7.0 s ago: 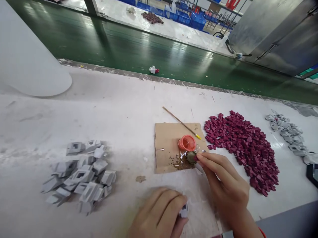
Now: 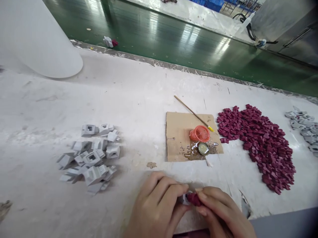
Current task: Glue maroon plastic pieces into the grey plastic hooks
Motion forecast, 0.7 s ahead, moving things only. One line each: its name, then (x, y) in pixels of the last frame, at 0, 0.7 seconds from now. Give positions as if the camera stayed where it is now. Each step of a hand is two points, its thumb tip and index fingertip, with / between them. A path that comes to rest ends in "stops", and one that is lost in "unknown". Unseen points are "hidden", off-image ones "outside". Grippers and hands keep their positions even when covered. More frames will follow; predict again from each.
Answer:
right hand: (201, 202)/(194, 199) (201, 223)/(192, 200)

